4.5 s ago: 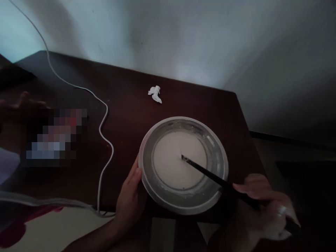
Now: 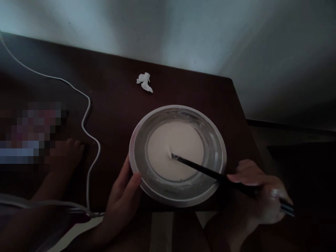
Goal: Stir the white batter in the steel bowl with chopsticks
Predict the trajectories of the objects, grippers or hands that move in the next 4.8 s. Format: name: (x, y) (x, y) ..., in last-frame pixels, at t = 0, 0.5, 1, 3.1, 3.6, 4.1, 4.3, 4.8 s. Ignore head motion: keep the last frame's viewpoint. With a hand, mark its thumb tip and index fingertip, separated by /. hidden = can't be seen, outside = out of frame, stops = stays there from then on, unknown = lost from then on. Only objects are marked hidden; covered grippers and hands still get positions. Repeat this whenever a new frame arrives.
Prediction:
pair of black chopsticks: hidden (221, 171) (230, 173) (232, 181) (219, 177) (232, 175) (222, 177) (233, 179)

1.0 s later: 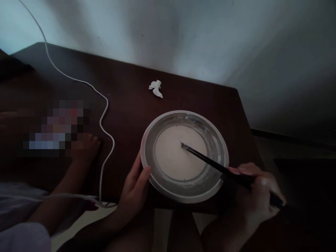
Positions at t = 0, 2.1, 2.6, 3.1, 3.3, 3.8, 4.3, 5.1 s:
pair of black chopsticks: (231, 175) (233, 183) (221, 179) (233, 178) (223, 179) (234, 181) (222, 178) (234, 181)
right hand: (260, 181)/(244, 177) (264, 192)/(241, 188) (248, 183)/(232, 183) (262, 184)/(242, 183) (254, 184)/(235, 179) (263, 187)/(242, 183) (253, 186)/(233, 179) (263, 188)/(243, 182)

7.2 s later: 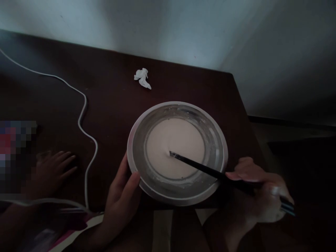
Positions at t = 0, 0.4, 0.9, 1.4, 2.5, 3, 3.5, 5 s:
pair of black chopsticks: (231, 181) (225, 175) (225, 174) (224, 174) (236, 169) (225, 171) (221, 174) (220, 187)
left hand: (138, 166)/(130, 148) (138, 167)/(129, 148) (139, 166)/(131, 147) (139, 165)/(135, 147) (144, 142)/(145, 128) (140, 143)/(139, 129) (128, 138)/(134, 132) (133, 165)/(137, 149)
right hand: (264, 184)/(240, 178) (256, 178)/(235, 175) unknown

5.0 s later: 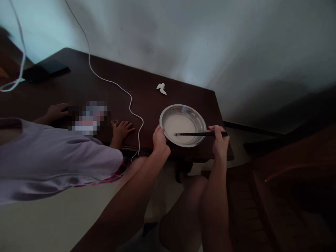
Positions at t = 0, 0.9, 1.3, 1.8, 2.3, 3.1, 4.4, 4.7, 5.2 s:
pair of black chopsticks: (201, 134) (204, 130) (209, 131) (204, 134) (202, 129) (207, 131) (200, 133) (206, 135) (199, 132)
left hand: (163, 127)/(164, 121) (165, 112)/(164, 113) (168, 111)/(170, 109) (166, 112)/(167, 109) stops

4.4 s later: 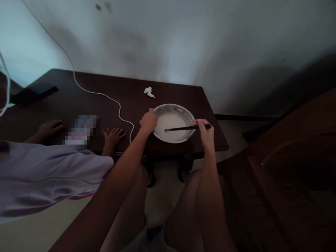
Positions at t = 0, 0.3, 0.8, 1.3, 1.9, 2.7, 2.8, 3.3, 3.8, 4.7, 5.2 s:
pair of black chopsticks: (188, 128) (195, 129) (187, 127) (188, 125) (193, 129) (187, 127) (188, 124) (197, 124) (198, 129) (194, 129) (191, 129)

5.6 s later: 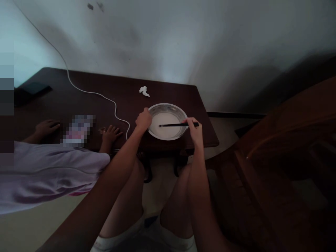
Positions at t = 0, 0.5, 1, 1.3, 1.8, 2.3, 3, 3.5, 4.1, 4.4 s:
pair of black chopsticks: (180, 125) (183, 122) (188, 125) (182, 121) (189, 123) (187, 126) (188, 124) (188, 125) (187, 124) (183, 123)
left hand: (149, 112)/(149, 111) (151, 107)/(147, 101) (213, 161)/(222, 170) (215, 159)/(217, 166) (210, 149)/(210, 158) (217, 162)/(217, 170) (141, 106)/(140, 99) (150, 106)/(152, 112) (149, 111)/(150, 112) (149, 111)/(150, 112)
right hand: (190, 118)/(186, 123) (194, 116)/(189, 122) (197, 116)/(192, 123) (192, 115)/(188, 121) (199, 115)/(193, 122) (197, 115)/(191, 122) (197, 117)/(192, 121) (196, 118)/(191, 123) (195, 119)/(192, 122) (193, 118)/(190, 123)

